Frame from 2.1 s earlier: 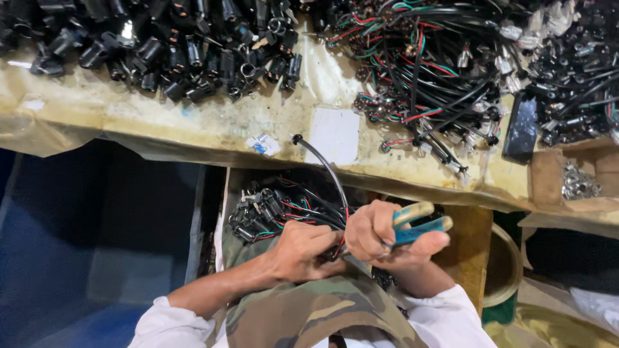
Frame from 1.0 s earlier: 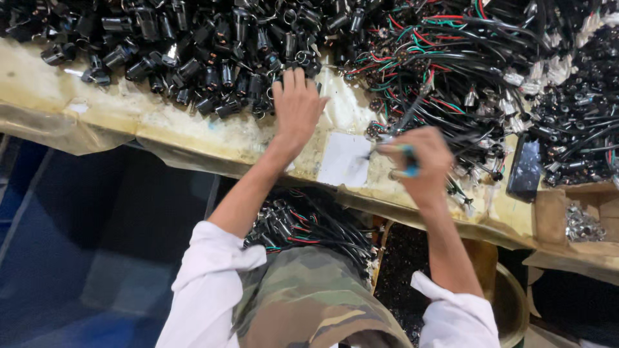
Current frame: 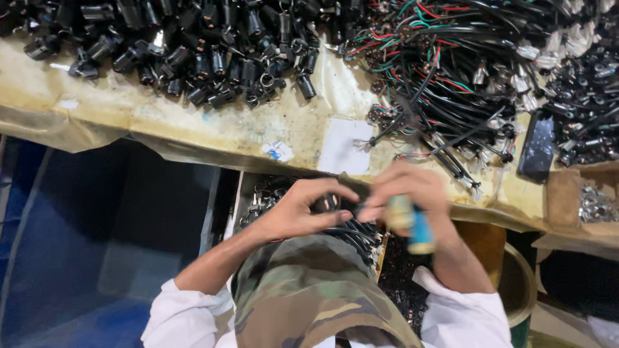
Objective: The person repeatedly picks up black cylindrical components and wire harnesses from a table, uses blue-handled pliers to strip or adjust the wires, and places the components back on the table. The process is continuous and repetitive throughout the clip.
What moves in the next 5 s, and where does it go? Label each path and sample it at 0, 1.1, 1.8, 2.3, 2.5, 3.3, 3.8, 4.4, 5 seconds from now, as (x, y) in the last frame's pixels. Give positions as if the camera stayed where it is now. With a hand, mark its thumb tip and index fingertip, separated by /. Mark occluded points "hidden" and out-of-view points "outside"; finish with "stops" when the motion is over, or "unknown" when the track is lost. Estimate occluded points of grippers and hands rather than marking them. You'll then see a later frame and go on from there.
blue-handled pliers: (410, 220) (395, 215) (449, 194) (534, 105) (404, 161) (394, 221) (425, 232) (400, 210) (459, 241)
black cylindrical component: (328, 203) (341, 253) (318, 261) hidden hidden hidden hidden hidden hidden
black wire harness: (411, 130) (349, 176) (354, 205) hidden hidden hidden hidden hidden hidden
black cylindrical component: (306, 86) (306, 86) (306, 86) (306, 86) (315, 80) (325, 213) (333, 240) (262, 280) hidden
black wire harness: (455, 142) (455, 142) (455, 142) (459, 143) (455, 173) (394, 162) (369, 178) (338, 306) hidden
left hand: (341, 217)/(343, 200) (351, 262)/(345, 248) (336, 266)/(333, 255) (302, 129)/(324, 110) (312, 96)/(320, 74) (342, 225)/(345, 207) (346, 247)/(346, 230) (288, 299)/(294, 293) (295, 94)/(286, 73)
right hand: (366, 215)/(371, 196) (414, 195)/(390, 222) (428, 165)/(422, 175) (509, 78)/(511, 81) (389, 147)/(387, 149) (360, 218)/(358, 203) (457, 258)/(409, 231) (373, 206)/(380, 209) (461, 220)/(460, 219)

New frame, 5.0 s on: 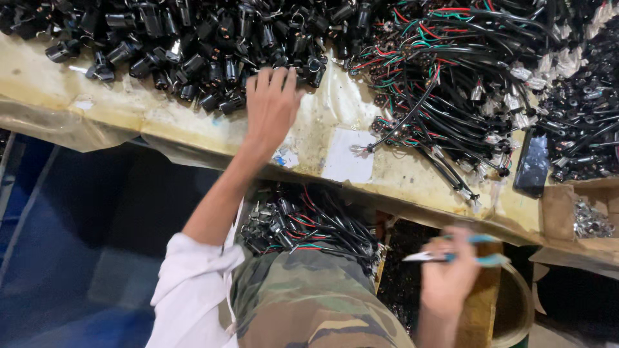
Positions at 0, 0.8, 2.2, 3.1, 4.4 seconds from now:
blue-handled pliers: (457, 253) (352, 159) (423, 241) (421, 124) (358, 173)
black cylindrical component: hidden (313, 177) (339, 255) hidden hidden
black wire harness: hidden (411, 146) (370, 194) (333, 242) hidden
black cylindrical component: hidden (281, 99) (281, 99) (281, 99) (325, 211)
left hand: (302, 101)/(295, 80) (325, 184)/(319, 164) (351, 256)/(351, 241) (311, 254)/(322, 236) (336, 225)/(339, 209)
right hand: (458, 233)/(458, 231) (355, 169)/(353, 149) (452, 250)/(404, 246) (417, 130)/(427, 118) (356, 180)/(358, 163)

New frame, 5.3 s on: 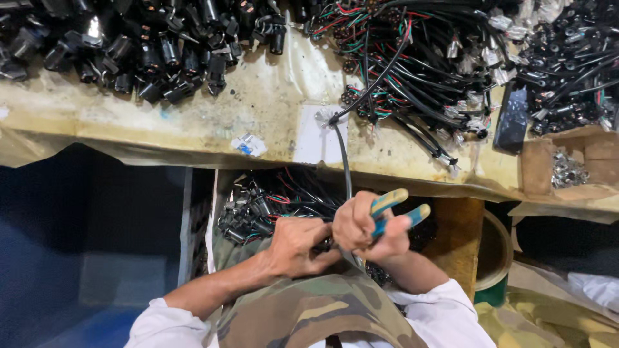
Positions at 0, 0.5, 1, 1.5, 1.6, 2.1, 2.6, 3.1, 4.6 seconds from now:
blue-handled pliers: (387, 219) (398, 76) (415, 111) (379, 134) (386, 109) (314, 129) (377, 103) (321, 133) (326, 198)
black cylindrical component: (324, 246) (294, 234) hidden hidden hidden hidden hidden hidden hidden
black wire harness: (345, 169) (334, 238) (323, 231) hidden hidden hidden hidden hidden hidden
black wire harness: (379, 79) (379, 79) (337, 117) (314, 139) (327, 124) (324, 100) (375, 66) (389, 88) (321, 139)
bunch of wire harnesses: (411, 102) (411, 102) (417, 102) (389, 122) (392, 94) (396, 99) stops
black cylindrical component: hidden hidden hidden hidden hidden hidden hidden (271, 135) (302, 206)
left hand: (335, 252)/(329, 238) (293, 246)/(299, 232) (278, 242)/(295, 227) (306, 37)/(291, 6) (299, 49)/(286, 32) (269, 105)/(268, 80) (262, 107)/(246, 91) (284, 150)/(266, 124) (318, 227)/(315, 215)
right hand: (410, 227)/(374, 230) (369, 86)/(393, 85) (412, 86)/(424, 89) (364, 126)/(375, 120) (371, 103)/(384, 94) (305, 135)/(323, 124) (362, 96)/(378, 102) (326, 138)/(323, 116) (302, 210)/(306, 197)

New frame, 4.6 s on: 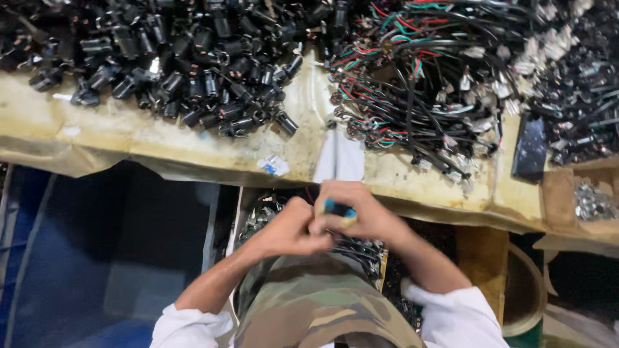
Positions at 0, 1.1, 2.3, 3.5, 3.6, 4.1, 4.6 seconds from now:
blue-handled pliers: (338, 213) (346, 148) (360, 228) (381, 218) (376, 205) (370, 173) (325, 171)
black cylindrical component: (285, 123) (285, 123) (321, 232) (328, 259) (333, 260) (287, 278) hidden
black wire harness: hidden hidden (310, 164) (317, 190) (318, 191) (330, 234) hidden
left hand: (331, 242)/(328, 231) (293, 232)/(300, 221) (335, 244)/(331, 227) (345, 266)/(333, 257) (343, 263)/(330, 258) (308, 289)/(307, 275) (237, 137)/(234, 120)
right hand: (315, 224)/(319, 212) (338, 148)/(339, 142) (348, 225)/(346, 216) (389, 195)/(372, 222) (388, 183)/(372, 212) (338, 172)/(349, 171) (324, 183)/(325, 164)

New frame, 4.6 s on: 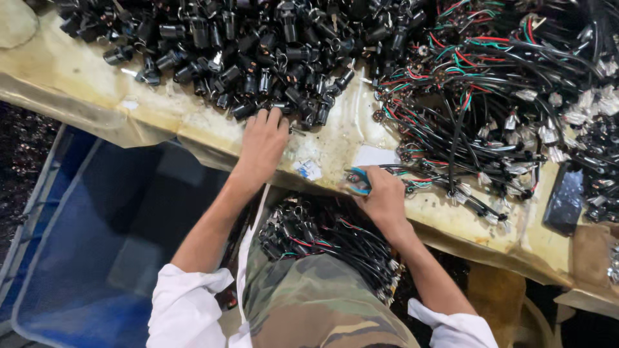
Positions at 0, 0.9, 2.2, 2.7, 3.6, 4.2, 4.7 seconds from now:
blue-handled pliers: (359, 181) (393, 242) (386, 172) (391, 173) (367, 180) (374, 239) (366, 251)
black cylindrical component: (274, 119) (349, 225) hidden hidden hidden hidden hidden
black wire harness: hidden (386, 196) (348, 248) hidden hidden hidden hidden
black cylindrical component: hidden (280, 109) (280, 109) (278, 110) (334, 202) (344, 234) (339, 249)
black wire harness: hidden hidden hidden hidden hidden (341, 185) (345, 214)
left hand: (280, 132)/(281, 115) (350, 239)/(356, 227) (316, 267)/(328, 246) (283, 122)/(276, 106) (352, 216)/(339, 194) (351, 256)/(361, 238) (345, 269)/(351, 257)
right hand: (355, 192)/(361, 173) (381, 244)/(376, 228) (376, 179)/(383, 166) (379, 177)/(389, 166) (366, 191)/(372, 177) (367, 247)/(363, 234) (357, 258)/(354, 243)

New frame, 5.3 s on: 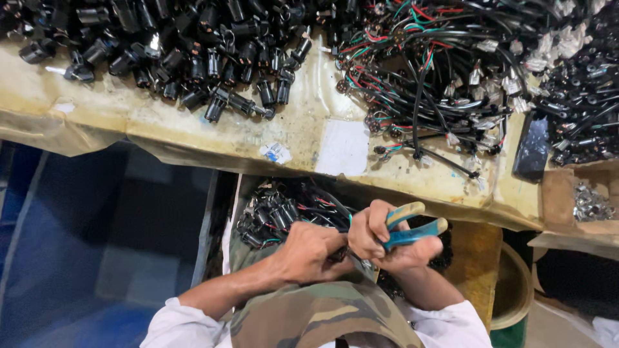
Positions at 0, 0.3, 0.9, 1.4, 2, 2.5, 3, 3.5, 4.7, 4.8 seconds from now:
blue-handled pliers: (399, 230) (400, 208) (359, 73) (356, 157) (343, 162) (344, 162) (362, 223) (409, 226) (360, 137) (342, 154)
black cylindrical component: (338, 254) (340, 258) (301, 252) hidden hidden hidden hidden hidden hidden hidden
black wire harness: (336, 203) (335, 203) (348, 255) hidden hidden hidden hidden hidden hidden hidden
black cylindrical component: (282, 91) (282, 91) (282, 91) (285, 85) (298, 172) (296, 186) (323, 224) (334, 244) hidden hidden
black wire harness: hidden hidden hidden hidden (395, 135) (397, 138) (349, 127) (330, 176) (346, 238) (346, 238)
black wire harness: hidden hidden hidden hidden hidden hidden hidden hidden (382, 93) (391, 126)
left hand: (347, 264)/(331, 253) (351, 264)/(337, 254) (302, 260)/(306, 249) (298, 103)/(284, 79) (301, 176)/(313, 169) (293, 178)/(309, 185) (335, 236)/(344, 214) (341, 250)/(339, 233) (269, 170)/(277, 152) (238, 126)/(247, 98)
right hand: (435, 250)/(388, 242) (416, 193)/(388, 218) (354, 85)/(367, 89) (350, 156)/(356, 149) (340, 166)/(343, 155) (342, 165)/(351, 156) (354, 228)/(352, 216) (424, 235)/(386, 232) (345, 142)/(352, 131) (333, 161)/(347, 150)

